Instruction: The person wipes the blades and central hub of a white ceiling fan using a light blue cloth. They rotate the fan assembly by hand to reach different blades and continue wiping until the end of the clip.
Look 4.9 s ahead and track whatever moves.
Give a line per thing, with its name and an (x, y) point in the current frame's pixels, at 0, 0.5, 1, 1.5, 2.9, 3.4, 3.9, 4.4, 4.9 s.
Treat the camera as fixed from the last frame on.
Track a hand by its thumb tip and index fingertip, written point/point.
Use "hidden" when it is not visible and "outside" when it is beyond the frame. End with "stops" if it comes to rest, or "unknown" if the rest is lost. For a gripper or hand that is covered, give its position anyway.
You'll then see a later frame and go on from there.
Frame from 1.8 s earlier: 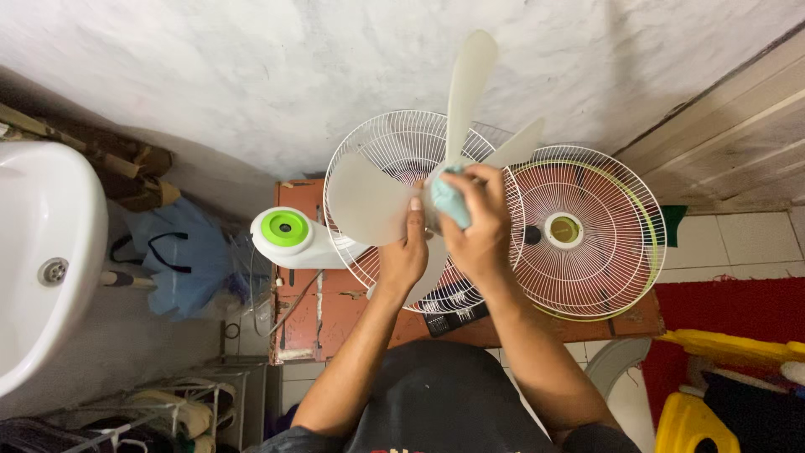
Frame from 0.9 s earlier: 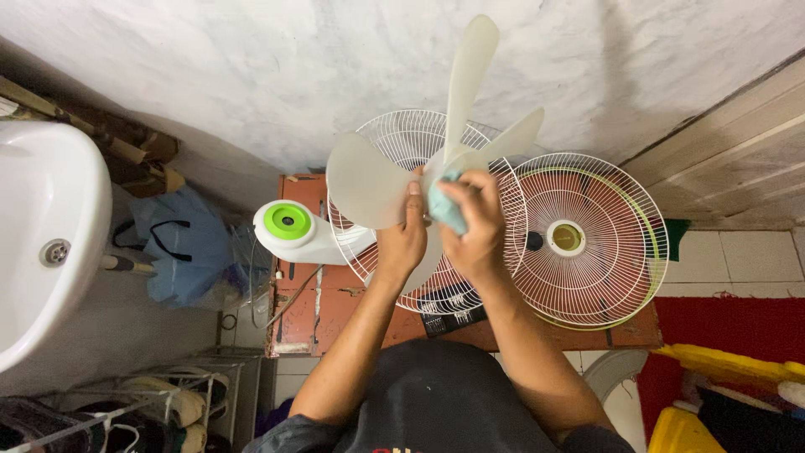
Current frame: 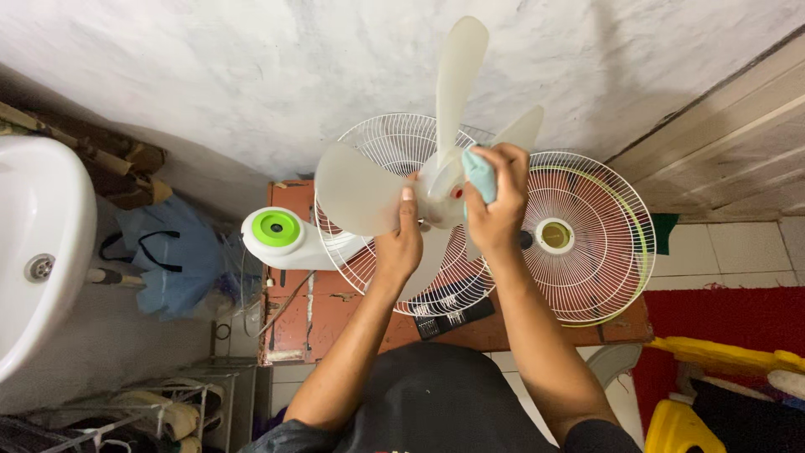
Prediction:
white five-blade fan propeller: (448, 189) (473, 186) (495, 192) (495, 194) (475, 174) (485, 190) (481, 197) (460, 173) (465, 169)
light blue cloth: (479, 175) (520, 186) (540, 204) (516, 230) (495, 195) (492, 204) (489, 211) (502, 228) (491, 220)
left hand: (406, 193)/(416, 177) (425, 188)/(440, 177) (441, 203)/(457, 187) (448, 195)/(456, 183) (422, 198)/(434, 174) (445, 203)/(450, 179) (440, 207)/(450, 186) (402, 204)/(415, 171) (415, 207)/(421, 172)
right hand: (472, 182)/(477, 152) (511, 189)/(516, 163) (529, 214)/(532, 188) (504, 246)/(500, 222) (488, 201)/(493, 175) (485, 212)/(491, 184) (483, 217)/(486, 191) (491, 230)/(497, 209) (488, 225)/(490, 203)

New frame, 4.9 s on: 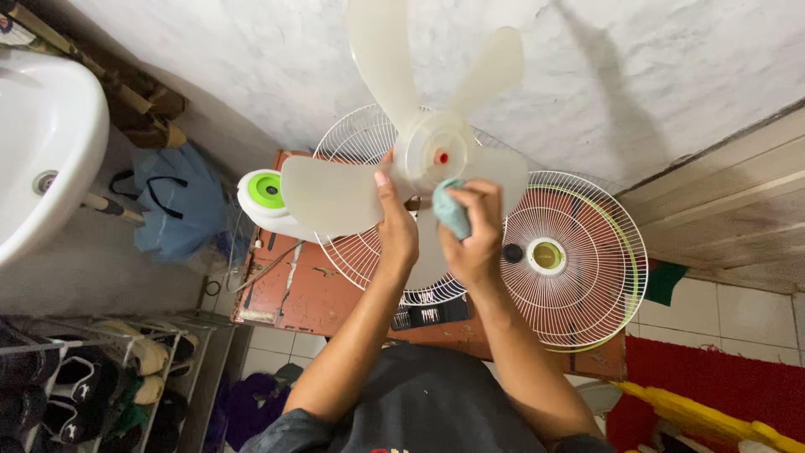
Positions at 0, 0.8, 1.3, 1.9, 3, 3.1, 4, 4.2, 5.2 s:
white five-blade fan propeller: (436, 154) (448, 181) (459, 187) (475, 188) (452, 170) (446, 169) (423, 158) (429, 156) (412, 140)
light blue cloth: (450, 208) (443, 208) (460, 207) (484, 204) (453, 198) (461, 186) (422, 174) (438, 157) (405, 174)
left hand: (377, 177)/(397, 149) (405, 186)/(424, 160) (439, 195)/(444, 161) (462, 217)/(455, 163) (428, 193)/(434, 154) (419, 193)/(430, 151) (409, 175)/(412, 137) (418, 182)/(417, 144) (391, 161)/(401, 126)
right hand: (448, 213)/(451, 189) (436, 211)/(436, 190) (448, 211)/(456, 185) (472, 209)/(478, 181) (457, 214)/(445, 182) (455, 198)/(447, 166) (422, 188)/(420, 148) (426, 170)/(428, 136) (395, 181)/(393, 150)

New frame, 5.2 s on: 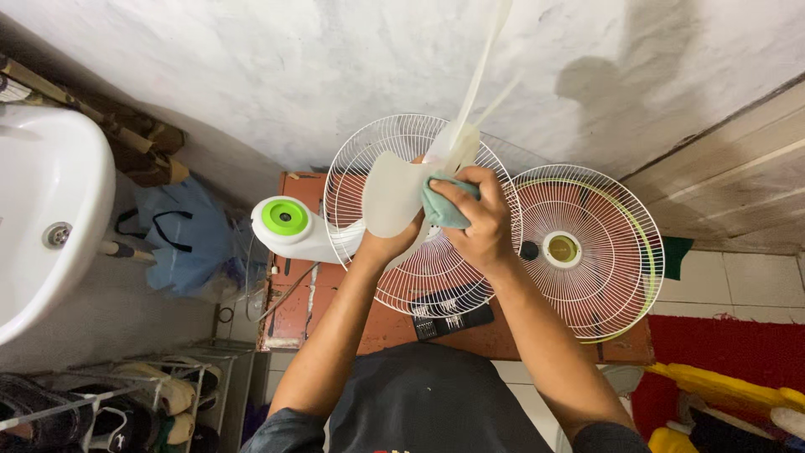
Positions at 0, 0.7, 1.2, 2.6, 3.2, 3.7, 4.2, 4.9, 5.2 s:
white five-blade fan propeller: (447, 166) (427, 135) (424, 139) (412, 150) (457, 192) (493, 198) (467, 197) (384, 186) (375, 193)
light blue cloth: (447, 203) (495, 179) (473, 184) (461, 185) (507, 180) (539, 192) (510, 185) (401, 188) (412, 191)
left hand: (427, 189)/(434, 153) (419, 187)/(446, 160) (424, 190)/(450, 168) (413, 179)/(384, 130) (447, 213)/(440, 180) (484, 220)/(472, 186) (454, 217)/(443, 186) (364, 199)/(369, 172) (352, 205)/(363, 179)
right hand: (435, 209)/(435, 182) (486, 190)/(498, 149) (472, 197)/(476, 160) (453, 199)/(459, 164) (487, 185)/(500, 152) (521, 190)/(526, 168) (495, 194)/(501, 164) (392, 193)/(396, 170) (399, 188)/(406, 168)

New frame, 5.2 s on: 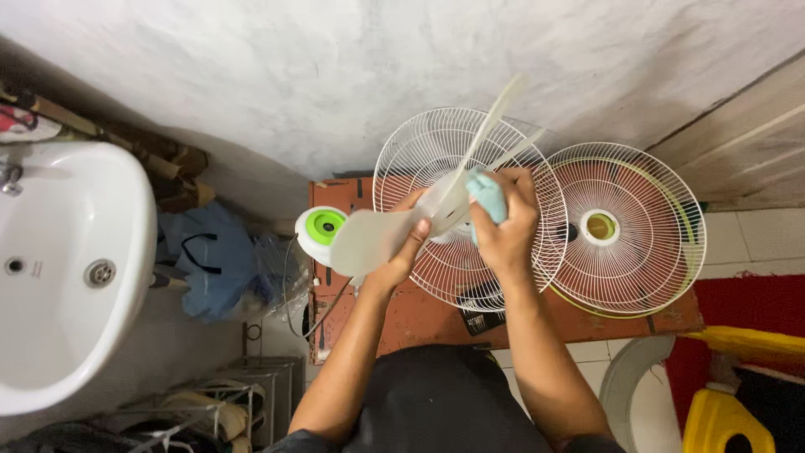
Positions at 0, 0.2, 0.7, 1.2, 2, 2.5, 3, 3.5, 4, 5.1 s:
white five-blade fan propeller: (449, 204) (449, 206) (485, 192) (516, 191) (484, 171) (509, 185) (516, 188) (521, 190) (519, 188) (523, 179)
light blue cloth: (487, 198) (471, 214) (497, 207) (581, 170) (685, 171) (569, 169) (570, 171) (572, 177) (574, 179) (632, 153)
left hand: (430, 219)/(431, 190) (435, 220)/(436, 189) (462, 208)/(452, 177) (512, 220)/(495, 186) (475, 217)/(496, 193) (494, 229)/(524, 213) (501, 231)/(529, 215) (503, 233)/(534, 217) (504, 228)/(533, 213) (500, 219)/(530, 195)
right hand: (473, 196)/(479, 175) (459, 212)/(467, 191) (486, 208)/(499, 186) (550, 175)/(552, 149) (696, 166)/(665, 144) (558, 164)/(559, 151) (556, 166)/(556, 164) (560, 170)/(558, 172) (561, 173)/(556, 176) (635, 144)/(625, 137)

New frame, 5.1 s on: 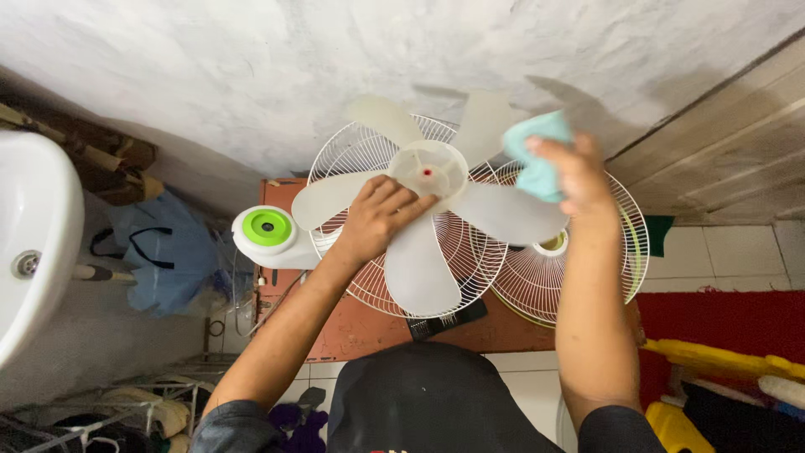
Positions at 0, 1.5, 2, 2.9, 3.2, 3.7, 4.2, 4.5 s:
white five-blade fan propeller: (428, 175) (361, 190) (377, 188) (374, 164) (414, 153) (405, 184) (397, 184) (397, 187)
light blue cloth: (537, 152) (417, 191) (413, 179) (443, 204) (483, 187) (481, 189) (468, 188) (441, 174)
left hand: (408, 215)/(432, 191) (321, 201)/(339, 172) (347, 198)/(352, 171) (335, 188)/(336, 156) (337, 228)/(340, 204) (381, 229)/(355, 162) (394, 209)/(380, 178) (401, 213)/(384, 178)
right hand: (537, 143)/(532, 137) (406, 183)/(408, 174) (403, 182)/(405, 162) (431, 195)/(438, 187) (472, 183)/(482, 172) (469, 195)/(467, 172) (449, 188)/(453, 160) (429, 175)/(432, 153)

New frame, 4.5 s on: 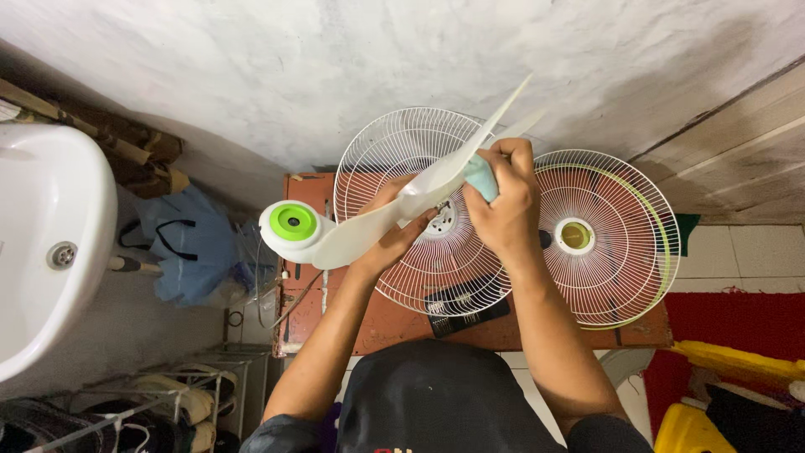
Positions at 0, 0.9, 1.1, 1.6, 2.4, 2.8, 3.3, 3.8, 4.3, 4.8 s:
white five-blade fan propeller: (431, 189) (442, 196) (447, 192) (444, 192) (443, 195) (440, 198) (437, 201) (439, 153) (407, 157) (446, 184)
light blue cloth: (479, 177) (490, 192) (474, 200) (460, 206) (486, 188) (482, 191) (492, 195) (509, 221) (547, 242) (501, 178)
left hand: (435, 214)/(419, 180) (449, 221)/(436, 188) (450, 216)/(437, 187) (447, 216)/(435, 192) (443, 220)/(431, 196) (444, 223)/(431, 193) (451, 221)/(437, 184) (430, 195)/(436, 172) (403, 195)/(421, 171) (425, 218)/(449, 208)
right hand: (467, 178)/(472, 156) (473, 189)/(477, 168) (463, 204)/(467, 181) (450, 208)/(456, 187) (477, 190)/(482, 170) (466, 188)/(471, 173) (473, 184)/(477, 165) (515, 214)/(508, 188) (535, 224)/(534, 207) (489, 170)/(496, 163)

